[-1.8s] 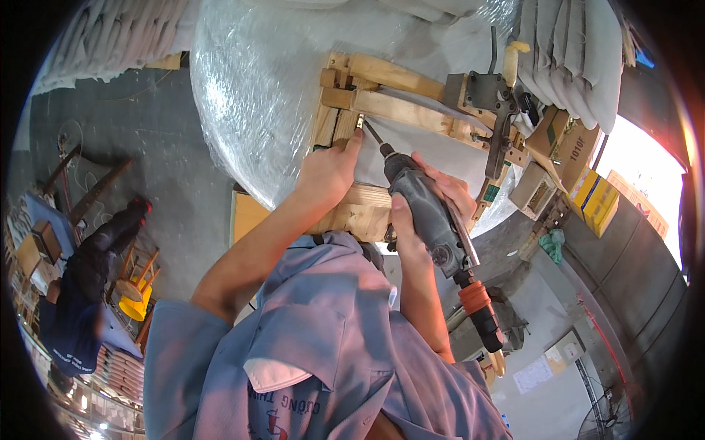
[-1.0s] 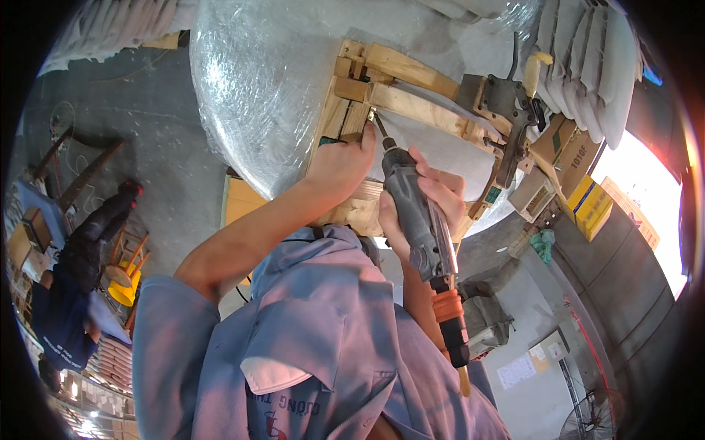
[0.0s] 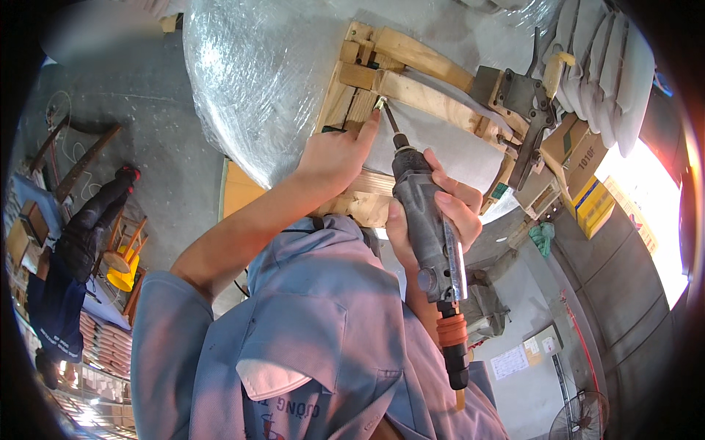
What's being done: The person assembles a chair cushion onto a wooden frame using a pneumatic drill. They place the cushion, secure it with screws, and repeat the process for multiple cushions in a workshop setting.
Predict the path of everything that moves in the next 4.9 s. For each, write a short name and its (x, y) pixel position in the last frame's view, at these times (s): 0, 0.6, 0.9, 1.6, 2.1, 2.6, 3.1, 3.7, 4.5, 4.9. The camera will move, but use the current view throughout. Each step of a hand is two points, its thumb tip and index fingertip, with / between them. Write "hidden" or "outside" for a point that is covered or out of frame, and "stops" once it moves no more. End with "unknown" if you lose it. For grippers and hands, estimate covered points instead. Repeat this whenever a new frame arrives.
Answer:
grey pneumatic drill: (427, 231) (424, 228) (424, 225) (438, 200) (451, 294) (438, 307) (449, 289) (445, 275) (431, 275) (407, 269)
left hand: (364, 145)/(374, 112) (371, 143)/(376, 114) (361, 148)/(373, 113) (364, 153)/(373, 110) (315, 115)/(350, 117) (346, 160)/(365, 145) (357, 163)/(365, 161) (353, 135)/(363, 144) (354, 127)/(363, 134) (361, 123)/(371, 133)
right hand: (386, 203)/(437, 193) (381, 201)/(430, 192) (381, 193)/(433, 181) (386, 155)/(440, 131) (418, 274)/(479, 260) (406, 295)/(460, 281) (424, 276)/(474, 258) (418, 262)/(470, 247) (394, 256)/(453, 249) (374, 246)/(420, 248)

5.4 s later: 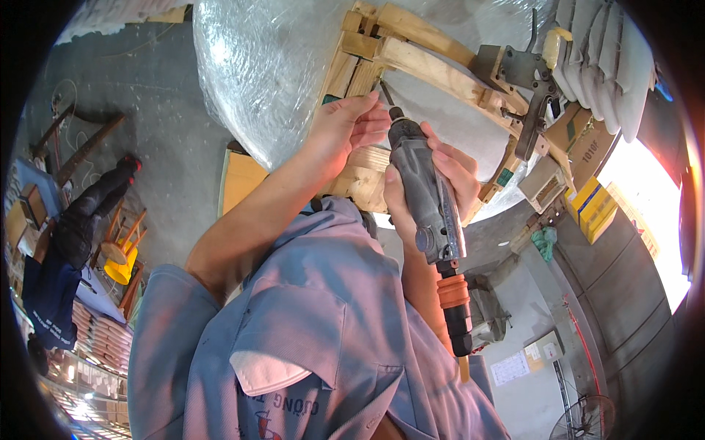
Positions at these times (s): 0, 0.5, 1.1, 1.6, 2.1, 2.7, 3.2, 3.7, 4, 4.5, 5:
grey pneumatic drill: (427, 200) (457, 176) (465, 257) (469, 264) (496, 186) (508, 190) stops
curved wooden rail: (441, 74) (441, 74) (441, 74) (441, 74) (441, 74) (441, 74) (441, 74) (441, 74) (441, 74) (441, 74) (465, 70)
yellow-handled toggle clamp: (542, 84) (542, 84) (542, 84) (542, 84) (542, 84) (542, 84) (522, 72) (488, 48) (526, 68) (558, 87) (558, 87)
left hand: (373, 93)/(381, 107) (378, 124)/(385, 136) (373, 193)/(371, 185) (380, 193)/(385, 179) (320, 223)/(315, 209) (349, 82)/(308, 70) (355, 78)/(307, 66) (356, 75)/(310, 62) (364, 75)/(320, 61) (369, 82)/(325, 63) (402, 85)/(383, 32)
right hand: (388, 169)/(441, 154) (399, 134)/(449, 110) (435, 229)/(477, 218) (479, 274)/(474, 261) (499, 192)/(496, 174) (501, 183)/(494, 169) (553, 10)/outside outside outside/(560, 9) (429, 170)/(417, 172) (355, 267)/(347, 272)

